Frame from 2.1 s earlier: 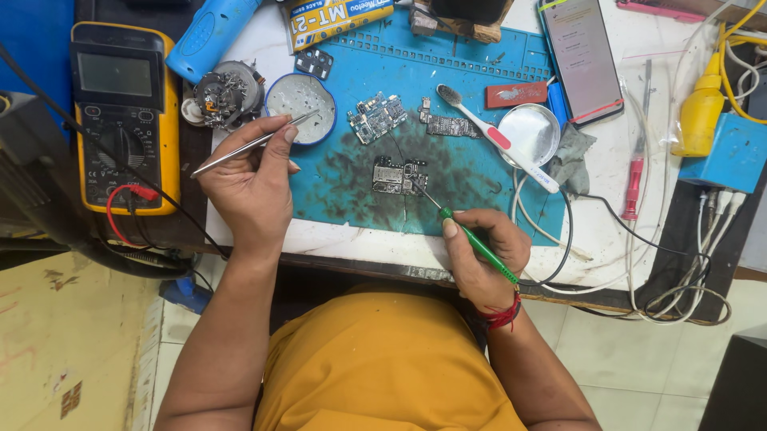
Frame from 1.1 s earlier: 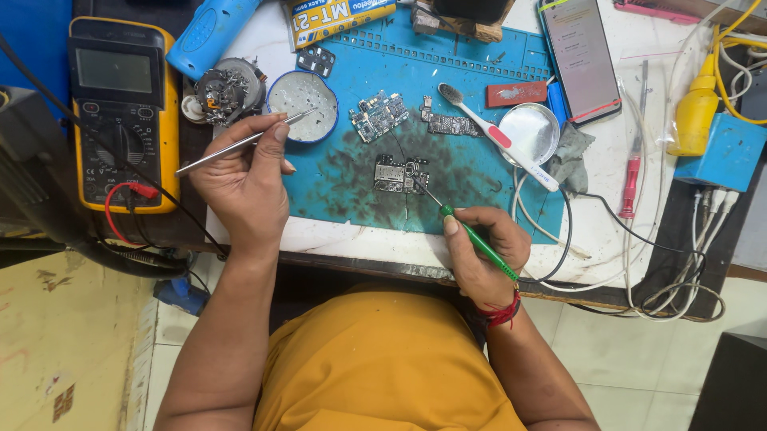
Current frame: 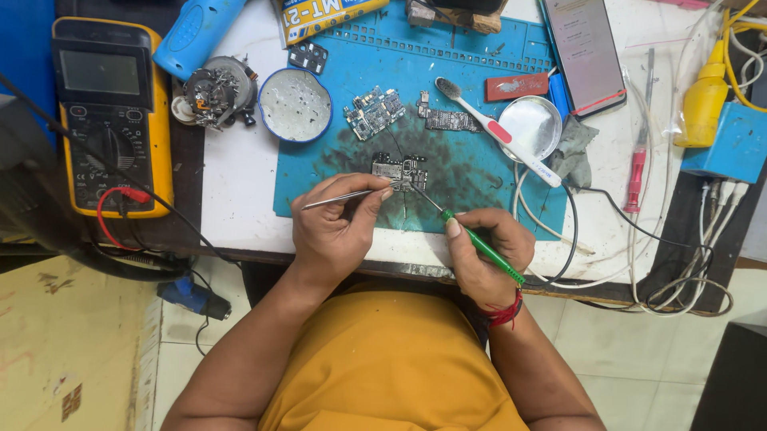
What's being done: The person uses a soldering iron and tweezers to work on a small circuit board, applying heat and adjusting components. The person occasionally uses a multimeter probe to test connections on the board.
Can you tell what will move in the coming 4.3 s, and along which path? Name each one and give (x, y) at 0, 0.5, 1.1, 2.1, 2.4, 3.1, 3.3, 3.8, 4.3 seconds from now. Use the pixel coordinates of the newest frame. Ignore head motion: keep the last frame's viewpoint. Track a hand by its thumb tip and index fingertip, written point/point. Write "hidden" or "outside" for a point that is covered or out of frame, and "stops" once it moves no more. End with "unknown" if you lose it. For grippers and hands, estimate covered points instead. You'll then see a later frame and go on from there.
metal tweezers: (351, 195) (357, 186) (368, 183) (383, 181) (386, 184) (390, 194) stops
green soldering iron: (470, 235) (479, 228) (489, 229) (504, 225) (500, 225) (484, 228) stops
left hand: (385, 189)/(383, 181) (393, 179)/(389, 173) (405, 176)/(398, 170) (417, 174)/(413, 170) (419, 177)/(413, 173) (418, 191)/(415, 184) (418, 188)/(413, 182) (421, 184)/(416, 178) (421, 190)/(416, 185)
right hand: (459, 221)/(466, 217) (465, 216)/(470, 213) (475, 216)/(481, 212) (488, 212)/(495, 209) (485, 213)/(492, 212) (472, 218)/(478, 217) stops

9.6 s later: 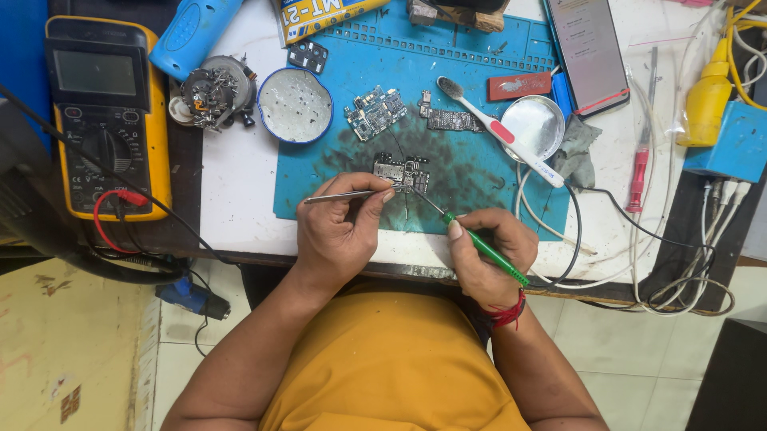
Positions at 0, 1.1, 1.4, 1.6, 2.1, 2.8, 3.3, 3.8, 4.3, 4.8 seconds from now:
green soldering iron: (471, 237) (473, 237) (474, 237) (473, 235) (439, 209) (445, 231) stops
small dark circuit board with metal shield: (401, 175) (401, 175) (401, 175) (401, 175) (406, 198) (410, 201) (408, 193) (408, 193) (410, 195) (414, 192)
left hand: (387, 192)/(383, 184) (385, 188)/(379, 182) (383, 186)/(379, 182) (385, 185)/(378, 181) (379, 201)/(373, 194) stops
right hand: (458, 223)/(463, 221) (458, 222)/(464, 220) (457, 222)/(463, 221) (458, 220)/(465, 216) (429, 222)/(426, 187) (422, 232)/(442, 202) (435, 228)/(441, 222) stops

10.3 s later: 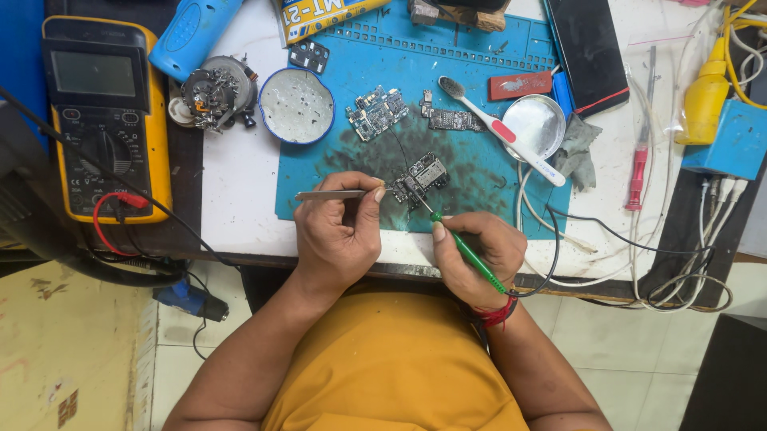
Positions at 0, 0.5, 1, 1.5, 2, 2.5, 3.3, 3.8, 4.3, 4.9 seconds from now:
metal tweezers: (348, 194) (347, 194) (348, 194) (347, 194) (348, 194) (348, 195) (350, 199) (330, 204) (330, 201) (309, 210)
green soldering iron: (457, 241) (455, 238) (455, 239) (454, 238) (455, 239) (455, 239) (475, 248) (455, 209) (460, 198) (452, 187)
left hand: (379, 187)/(373, 183) (378, 187)/(374, 183) (379, 187)/(373, 183) (380, 188)/(374, 184) (379, 188)/(373, 184) (380, 188)/(374, 184) (381, 192)/(376, 190) (372, 196)/(362, 189) (371, 197)/(359, 181) (346, 203)/(330, 187)
right hand: (442, 223)/(451, 222) (441, 222)/(448, 221) (440, 222)/(449, 221) (440, 222)/(447, 221) (438, 222)/(446, 220) (437, 224)/(444, 221) (450, 226)/(453, 213) (435, 224)/(442, 170) (412, 213)/(448, 168) (409, 203)/(446, 153)

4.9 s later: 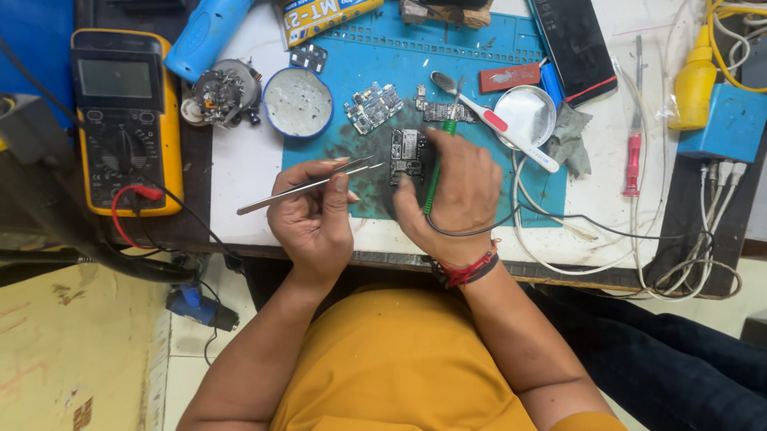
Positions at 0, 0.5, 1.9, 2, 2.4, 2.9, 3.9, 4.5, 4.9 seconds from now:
metal tweezers: (309, 187) (335, 210) (351, 201) stops
green soldering iron: (439, 162) (454, 202) (459, 231) (459, 230) (459, 231) (458, 231) (458, 229) (457, 232) (457, 226)
small dark circuit board with metal shield: (407, 157) (402, 179) (399, 163) stops
left hand: (343, 180)/(328, 166) (367, 202)/(363, 189) (381, 187)/(376, 179) stops
right hand: (401, 180)/(430, 129) (428, 203)/(449, 163) (439, 218)/(449, 215) (439, 219)/(449, 216) (439, 218)/(449, 213) stops

